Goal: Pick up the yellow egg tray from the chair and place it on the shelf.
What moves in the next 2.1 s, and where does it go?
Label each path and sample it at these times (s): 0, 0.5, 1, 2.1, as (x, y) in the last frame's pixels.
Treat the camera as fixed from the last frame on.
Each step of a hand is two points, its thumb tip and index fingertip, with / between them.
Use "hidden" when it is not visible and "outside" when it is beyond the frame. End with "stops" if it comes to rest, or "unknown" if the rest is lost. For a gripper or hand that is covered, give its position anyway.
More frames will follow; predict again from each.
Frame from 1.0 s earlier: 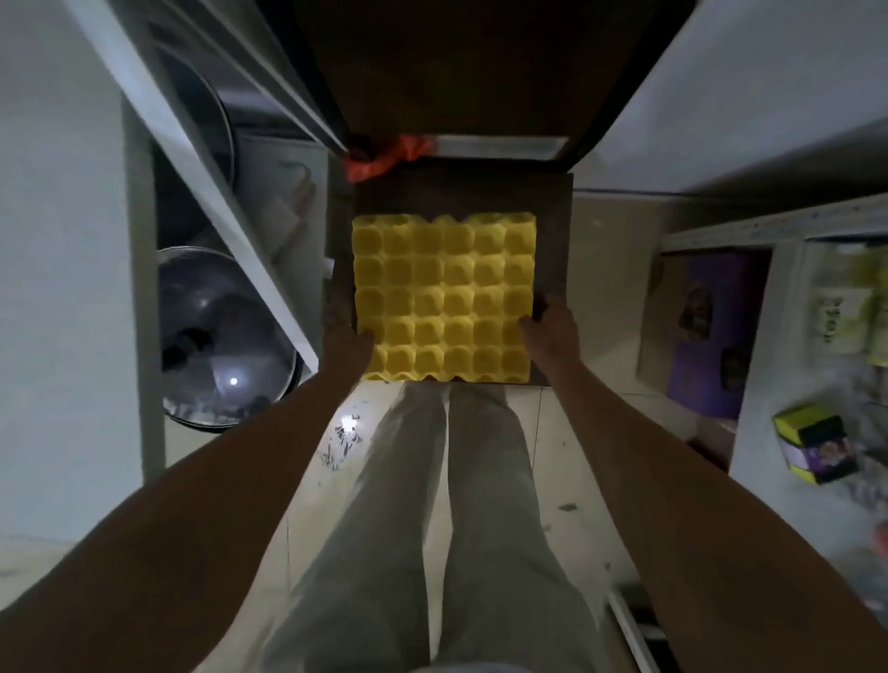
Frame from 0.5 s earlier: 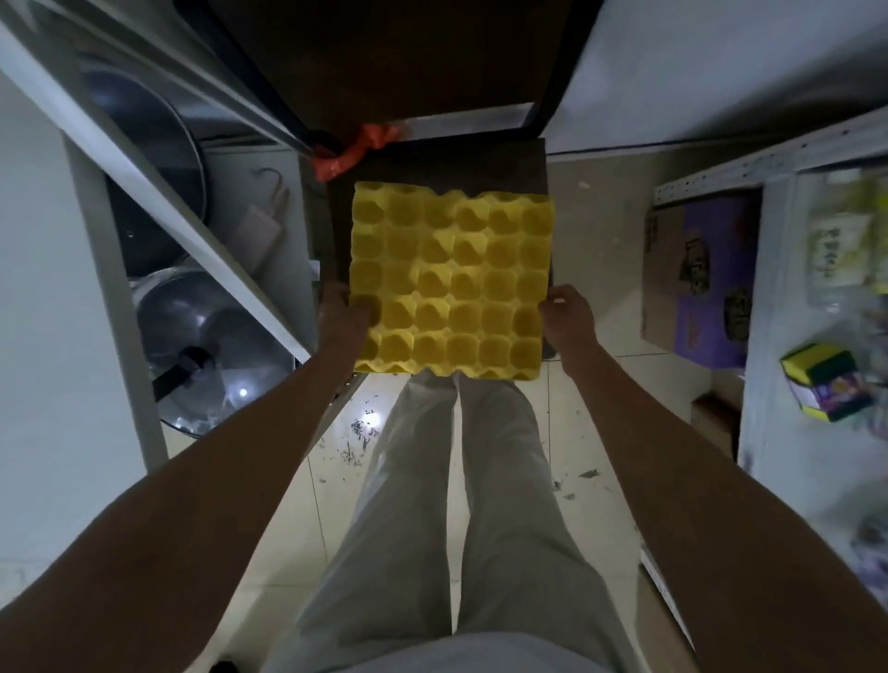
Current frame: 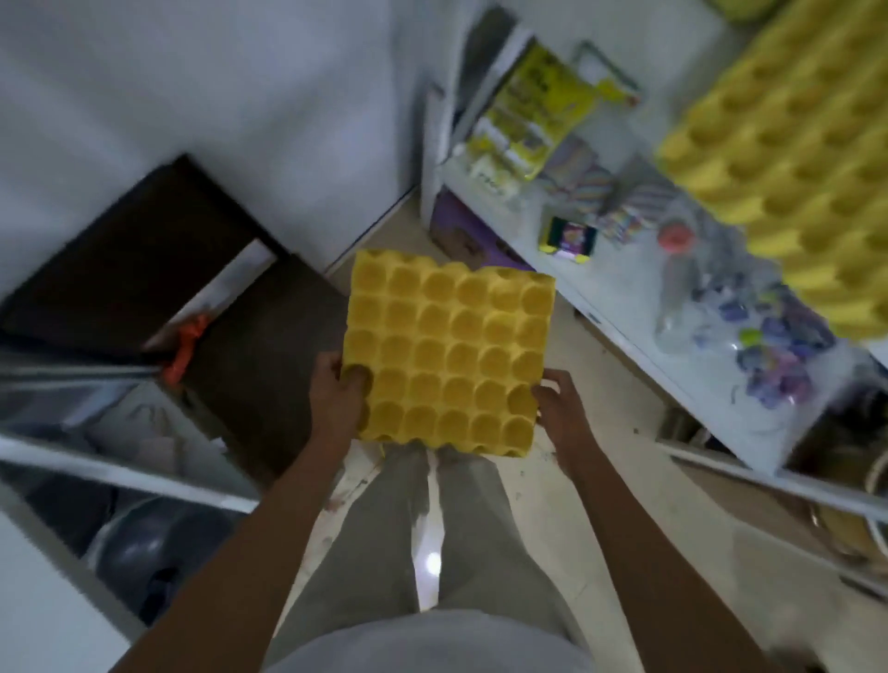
yellow egg tray: (448, 352) (732, 536) outside outside
left hand: (359, 371)/(353, 364) (614, 499)/(616, 490) outside outside
right hand: (529, 387)/(534, 377) (805, 634)/(848, 625) outside outside

